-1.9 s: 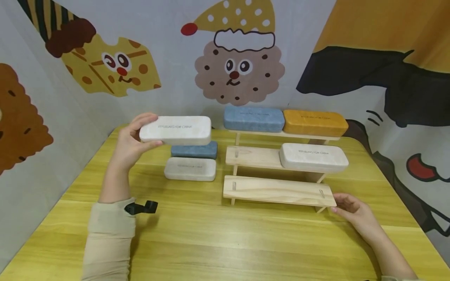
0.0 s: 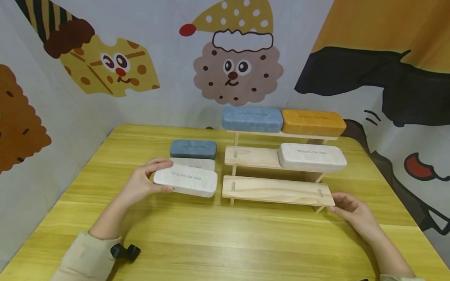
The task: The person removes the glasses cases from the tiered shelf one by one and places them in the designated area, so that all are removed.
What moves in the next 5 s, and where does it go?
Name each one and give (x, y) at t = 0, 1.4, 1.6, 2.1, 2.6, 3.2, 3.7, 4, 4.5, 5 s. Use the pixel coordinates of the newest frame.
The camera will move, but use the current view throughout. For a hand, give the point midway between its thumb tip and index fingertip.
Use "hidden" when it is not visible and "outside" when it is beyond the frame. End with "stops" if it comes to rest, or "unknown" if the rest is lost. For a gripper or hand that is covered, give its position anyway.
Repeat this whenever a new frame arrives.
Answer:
white glasses case: (185, 180) (183, 191) stops
left hand: (174, 177) (174, 191) (173, 193) (173, 195) (173, 195) (177, 181) (193, 175) (206, 172) (236, 171) (264, 170)

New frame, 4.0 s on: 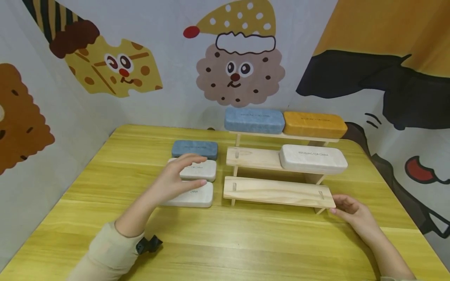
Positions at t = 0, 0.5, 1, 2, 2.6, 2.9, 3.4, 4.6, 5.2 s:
left hand: (208, 172) (238, 171) (265, 171) (299, 159) (307, 155) (309, 156) (313, 158) (313, 158) (303, 160)

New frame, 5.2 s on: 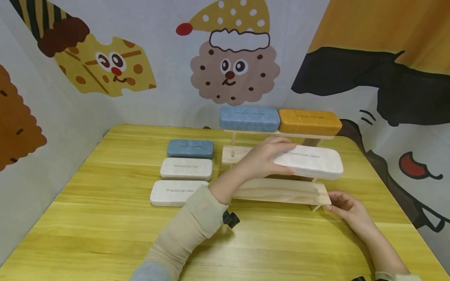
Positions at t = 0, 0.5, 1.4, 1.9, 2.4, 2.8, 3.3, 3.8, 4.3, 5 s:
white glasses case: (306, 161) (291, 162) (253, 167) (229, 165) (209, 162) (195, 160) (178, 154) (166, 152) (158, 148) (151, 146)
left hand: (298, 158) (284, 160) (247, 168) (225, 165) (205, 162) (191, 160) (172, 155) (159, 153) (151, 148) (143, 148)

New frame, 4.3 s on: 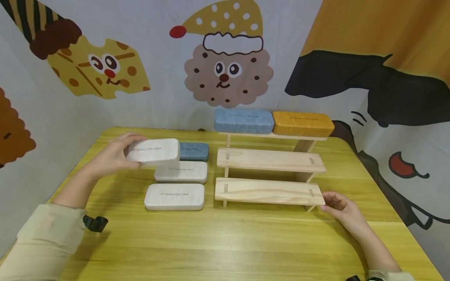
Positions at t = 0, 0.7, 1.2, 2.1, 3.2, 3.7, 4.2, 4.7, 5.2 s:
white glasses case: (152, 151) (145, 150) (139, 150) (135, 152) stops
left hand: (145, 152) (137, 151) (132, 149) (132, 151) (136, 151) (136, 150) (137, 142) (146, 136) (162, 128)

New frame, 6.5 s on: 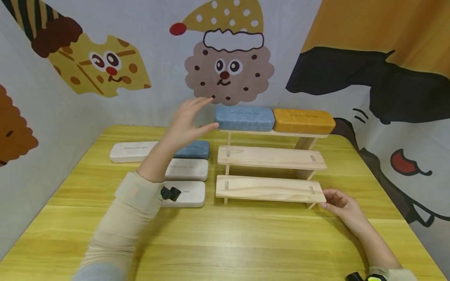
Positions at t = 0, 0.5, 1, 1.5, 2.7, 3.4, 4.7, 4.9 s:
light blue glasses case: (245, 118) (245, 118) (245, 118) (245, 118) (243, 118) (237, 118) (203, 128) (196, 130)
left hand: (217, 111) (234, 108) (243, 111) (244, 114) (242, 116) (234, 116) (199, 129) (191, 132)

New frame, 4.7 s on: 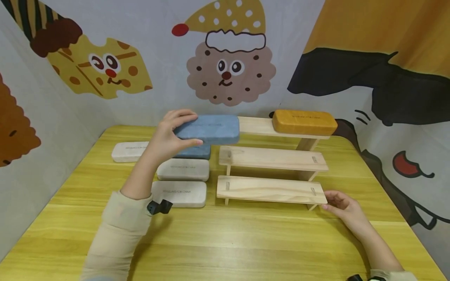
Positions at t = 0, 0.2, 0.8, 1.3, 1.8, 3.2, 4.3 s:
light blue glasses case: (205, 129) (197, 132) (175, 137) (160, 143) (145, 149) (128, 160) (129, 167)
left hand: (201, 130) (193, 133) (171, 138) (154, 145) (139, 151) (122, 161) (123, 166)

